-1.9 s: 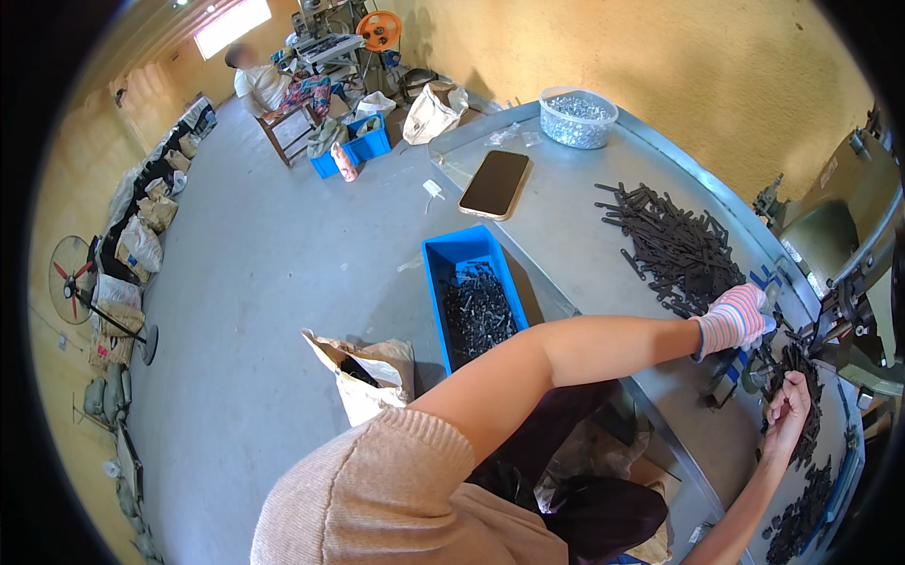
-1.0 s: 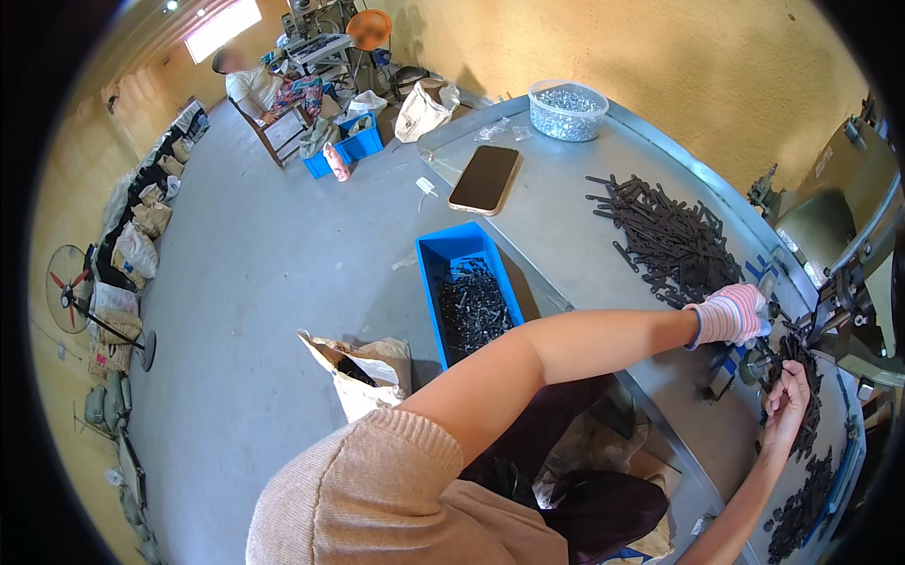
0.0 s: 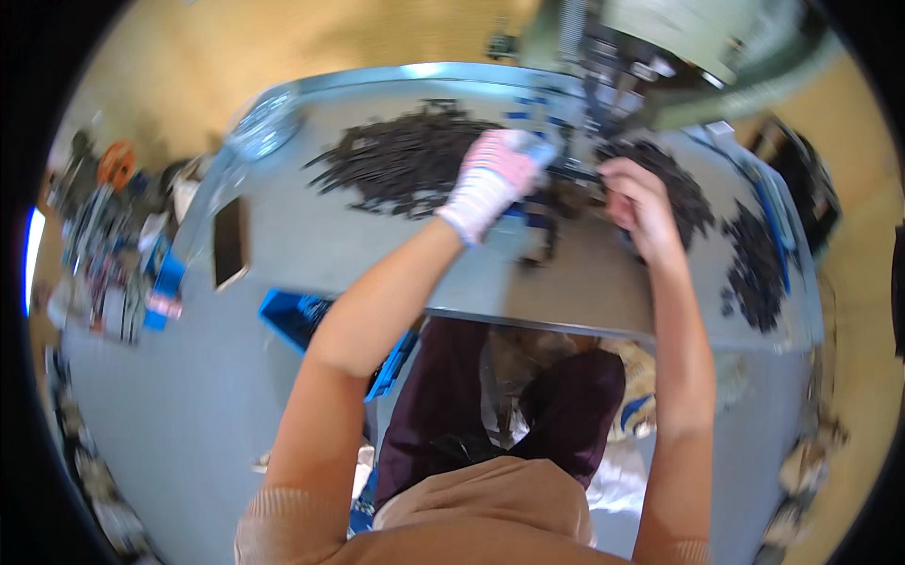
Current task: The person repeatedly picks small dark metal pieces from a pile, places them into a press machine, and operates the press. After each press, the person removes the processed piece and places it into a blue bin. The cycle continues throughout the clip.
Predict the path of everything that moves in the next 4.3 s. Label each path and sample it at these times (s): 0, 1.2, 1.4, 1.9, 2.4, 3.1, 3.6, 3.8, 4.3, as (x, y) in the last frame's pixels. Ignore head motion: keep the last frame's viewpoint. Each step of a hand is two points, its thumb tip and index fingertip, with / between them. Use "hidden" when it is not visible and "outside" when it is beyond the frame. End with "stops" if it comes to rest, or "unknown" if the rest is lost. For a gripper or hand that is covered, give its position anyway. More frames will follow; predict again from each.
small dark metal strip: (577, 174) (595, 173) (605, 162) (590, 190) (590, 175) hidden hidden hidden hidden
left hand: (551, 155)/(540, 162) (571, 186)/(560, 172) (582, 185)/(569, 173) (564, 183)/(562, 176) (570, 180)/(566, 164) (544, 146)/(548, 163) (545, 151)/(543, 151) (550, 154)/(551, 153) (568, 138)/(557, 154)
right hand: (615, 180)/(604, 174) (623, 178)/(614, 166) (632, 171)/(622, 160) (730, 228)/(722, 219) (718, 287)/(727, 286) (630, 199)/(624, 181) (599, 175)/(591, 164) (602, 172)/(595, 164) (605, 168)/(597, 161)

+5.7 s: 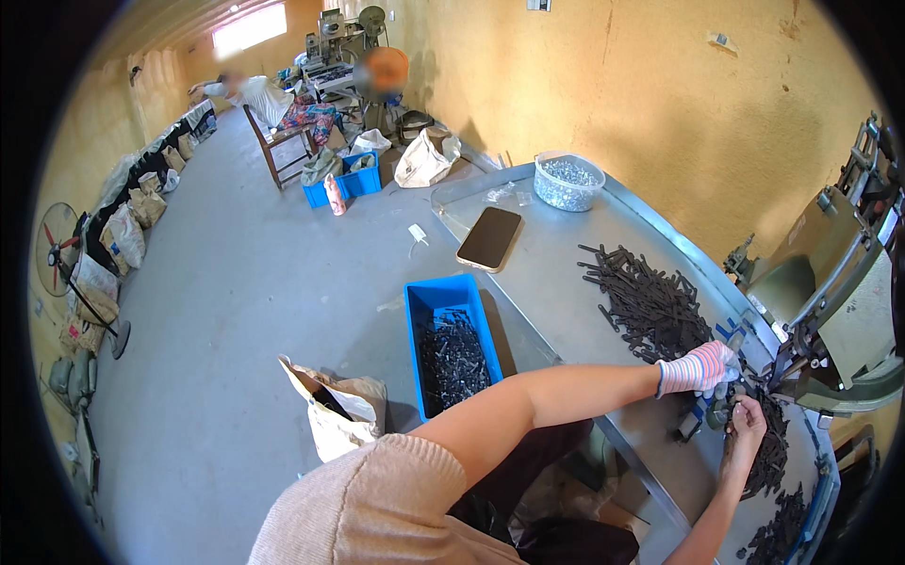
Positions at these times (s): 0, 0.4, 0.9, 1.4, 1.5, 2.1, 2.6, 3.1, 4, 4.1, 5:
small dark metal strip: hidden hidden hidden hidden hidden hidden (776, 405) (772, 404) (756, 396) (756, 397) (732, 387)
left hand: (735, 376)/(732, 378) (734, 370)/(734, 374) (737, 370)/(734, 376) (737, 370)/(733, 376) (737, 370)/(729, 378) (739, 365)/(736, 371) (740, 367)/(733, 377) (738, 384)/(732, 385) (739, 398)/(740, 388) (739, 399)/(740, 391) (727, 367)/(713, 378)
right hand: (737, 405)/(738, 398) (758, 417)/(773, 397) (763, 417)/(769, 404) (755, 416)/(751, 424) (754, 416)/(751, 424) (774, 423)/(773, 419) (780, 413)/(775, 406) (775, 407)/(761, 415) (764, 404)/(750, 428) (764, 402)/(753, 428) (779, 409)/(755, 424)

